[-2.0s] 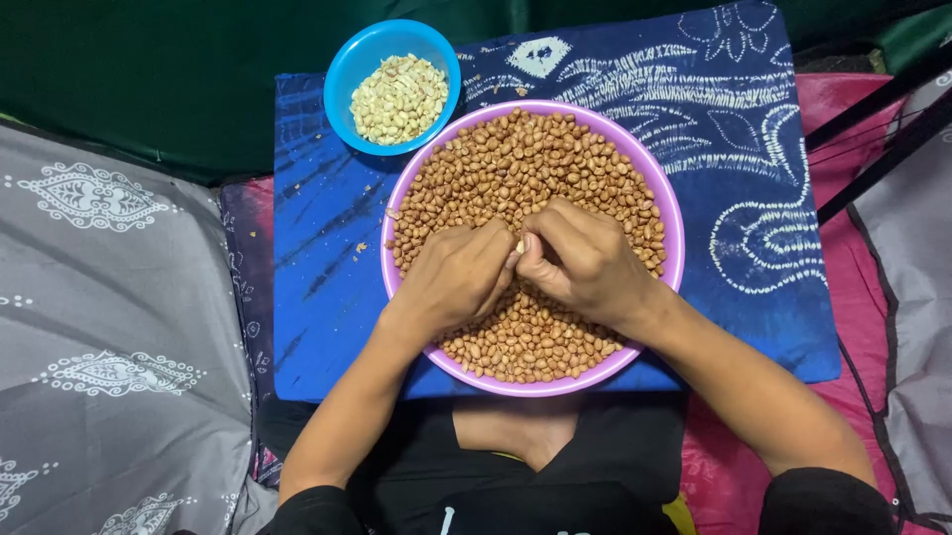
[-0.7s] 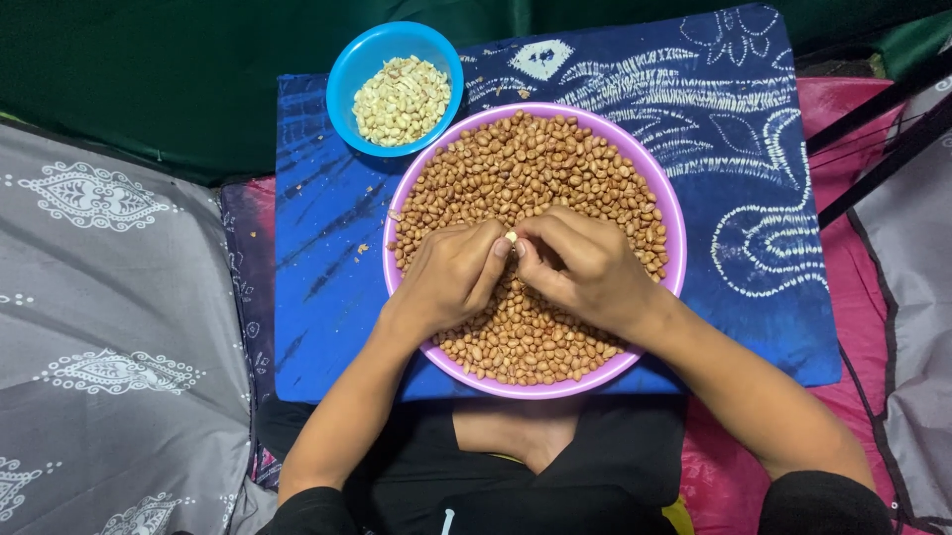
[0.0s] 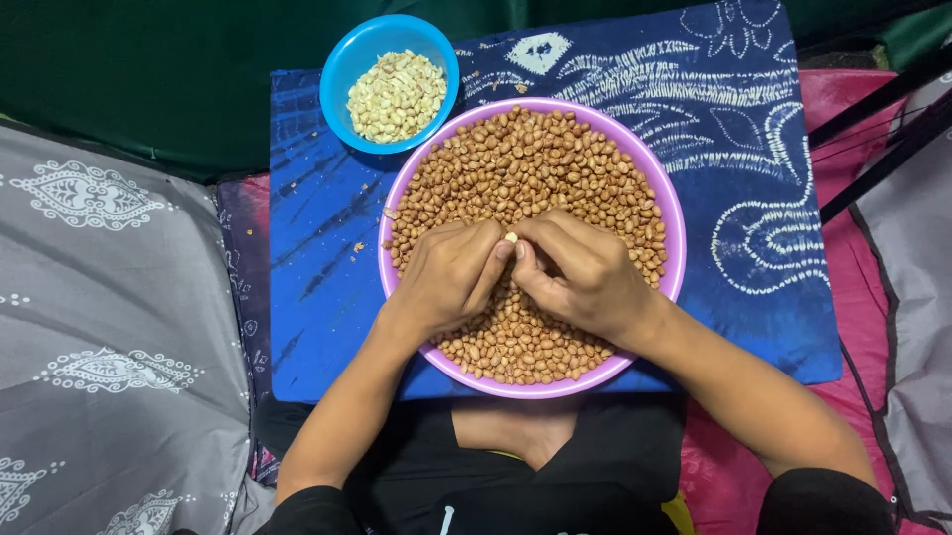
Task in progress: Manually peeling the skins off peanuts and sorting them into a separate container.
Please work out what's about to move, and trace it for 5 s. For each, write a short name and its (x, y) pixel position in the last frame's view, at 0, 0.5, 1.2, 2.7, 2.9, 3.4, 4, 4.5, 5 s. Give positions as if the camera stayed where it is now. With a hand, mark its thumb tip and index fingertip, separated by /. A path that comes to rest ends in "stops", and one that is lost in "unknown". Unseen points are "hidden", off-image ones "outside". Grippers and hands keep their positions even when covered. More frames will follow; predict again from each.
left hand: (506, 244)/(494, 258) (506, 244)/(494, 257) (509, 248)/(496, 261) (502, 239)/(506, 236) (501, 235)/(509, 224) (505, 241)/(504, 234) (501, 244)/(496, 259) (504, 244)/(491, 255) (519, 257)/(502, 246)
right hand: (523, 241)/(512, 235) (521, 244)/(511, 234) (520, 244)/(510, 234) (531, 232)/(510, 240) (528, 240)/(512, 239) (525, 232)/(505, 233) (520, 246)/(510, 234) (525, 242)/(510, 239) (526, 242)/(519, 254)

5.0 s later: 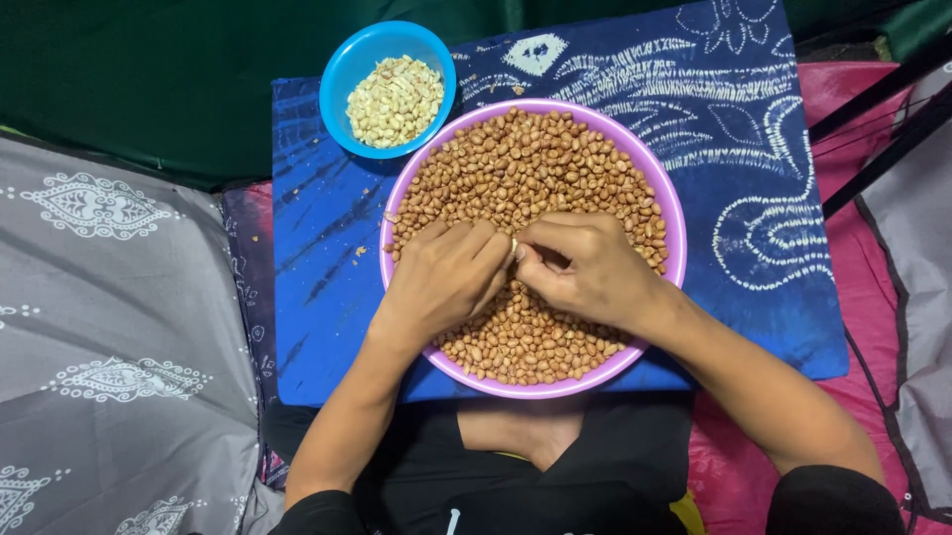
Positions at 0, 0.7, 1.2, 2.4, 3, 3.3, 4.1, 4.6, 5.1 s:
left hand: (515, 259)/(499, 248) (517, 262)/(505, 253) (508, 254)/(504, 249) (511, 262)/(494, 263) (499, 257)/(492, 264) (501, 261)/(492, 266) (511, 262)/(494, 262) (508, 262)/(498, 264) (510, 264)/(502, 270)
right hand: (522, 244)/(515, 256) (529, 244)/(546, 271) (529, 244)/(534, 260) (522, 251)/(509, 253) (523, 250)/(505, 244) stops

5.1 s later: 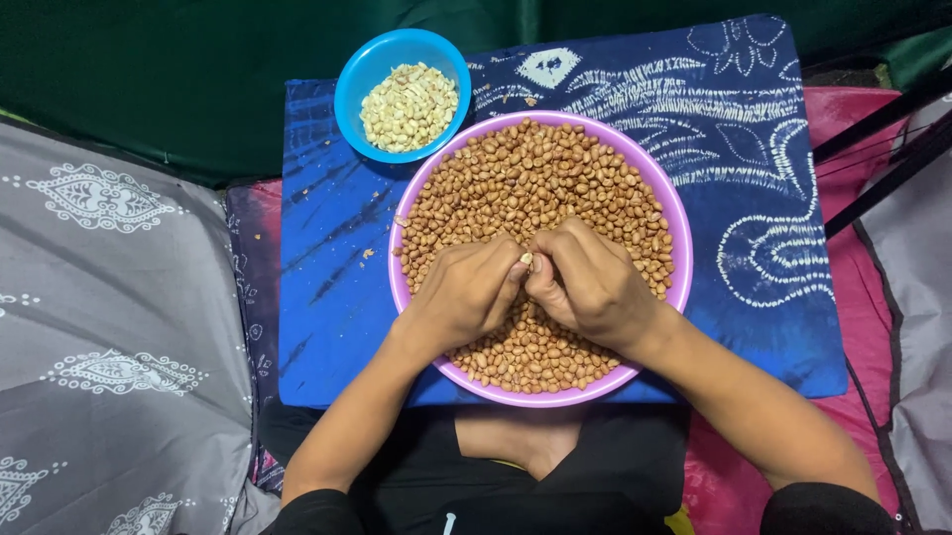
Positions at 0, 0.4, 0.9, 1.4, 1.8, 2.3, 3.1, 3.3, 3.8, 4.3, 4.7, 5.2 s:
peanut: (527, 259) (514, 261) (427, 201) hidden hidden hidden hidden hidden hidden hidden hidden hidden
left hand: (523, 268)/(514, 273) (509, 267)/(499, 275) (421, 206)/(415, 224) (387, 108)/(385, 130) (396, 138)/(388, 156) (518, 264)/(475, 207) (500, 246)/(500, 177) (505, 234)/(505, 186) (495, 226)/(502, 208) (496, 231)/(491, 219) (493, 221)/(492, 215) (494, 214)/(501, 186)
right hand: (534, 254)/(527, 247) (526, 261)/(514, 250) (453, 215)/(440, 201) (418, 117)/(404, 116) (452, 115)/(442, 116) (559, 280)/(552, 203) (553, 218)/(531, 215) (540, 209)/(537, 206) (543, 223)/(536, 223) (549, 225)/(545, 212) (555, 214)/(560, 200) (560, 207)/(547, 185)

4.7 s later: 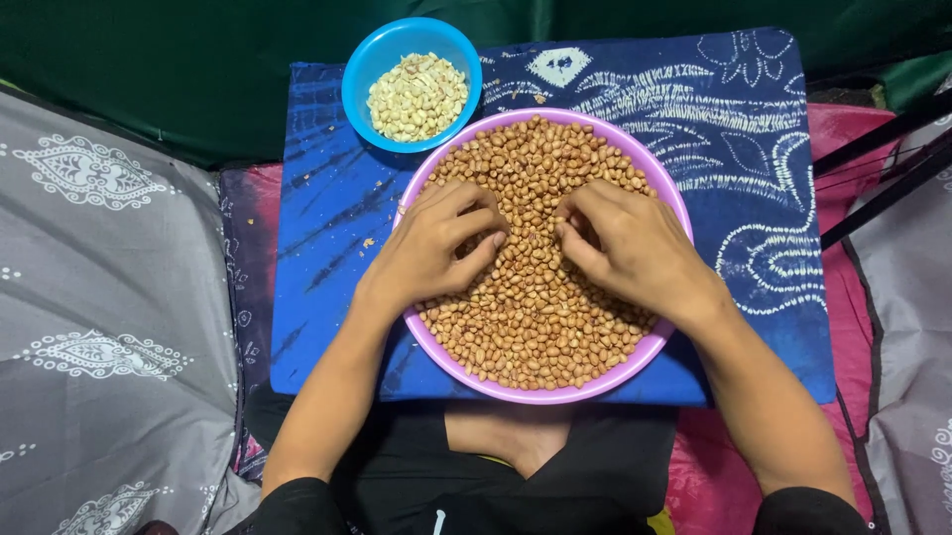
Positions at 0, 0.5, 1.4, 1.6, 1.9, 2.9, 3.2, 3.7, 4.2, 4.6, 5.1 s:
left hand: (501, 236)/(500, 229) (503, 228)/(511, 201) (512, 236)/(510, 229) (515, 239)/(512, 229) (510, 243)/(527, 222) (519, 251)/(520, 234) (517, 248)/(523, 230) (518, 253)/(519, 238) (514, 251)/(521, 240) (519, 253)/(519, 240) (519, 248)/(524, 231)
right hand: (563, 232)/(568, 217) (570, 225)/(557, 202) (541, 243)/(530, 226) (538, 247)/(526, 229) (549, 235)/(527, 236) (542, 246)/(529, 245) (543, 239)/(526, 246) (541, 249)/(530, 241) stops

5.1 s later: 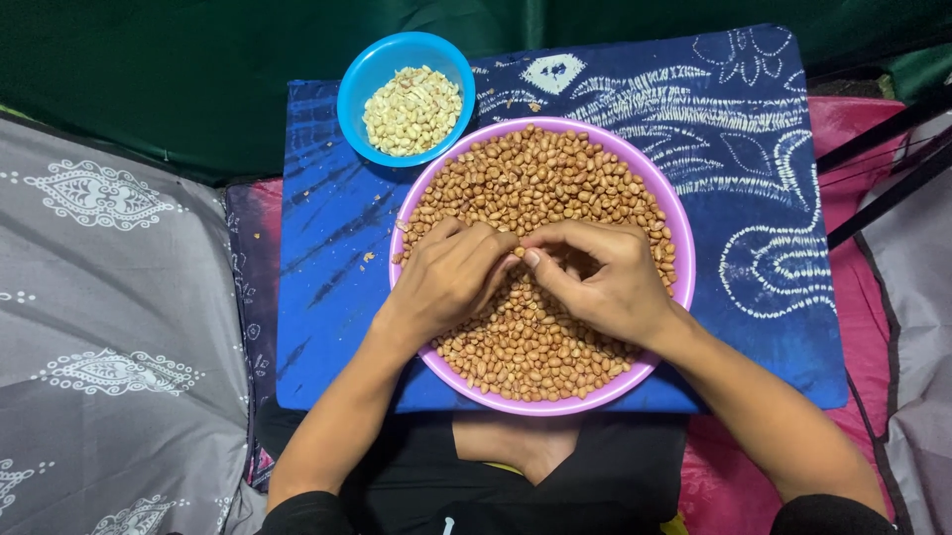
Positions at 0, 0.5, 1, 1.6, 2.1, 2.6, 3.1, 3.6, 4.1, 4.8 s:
left hand: (512, 254)/(517, 236) (513, 250)/(519, 234) (517, 248)/(520, 241) (520, 253)/(525, 246) (509, 260)/(521, 240) (511, 256)/(519, 237) (509, 257)/(514, 248) (512, 264)/(519, 249) (516, 274)/(523, 267) (510, 264)/(515, 271)

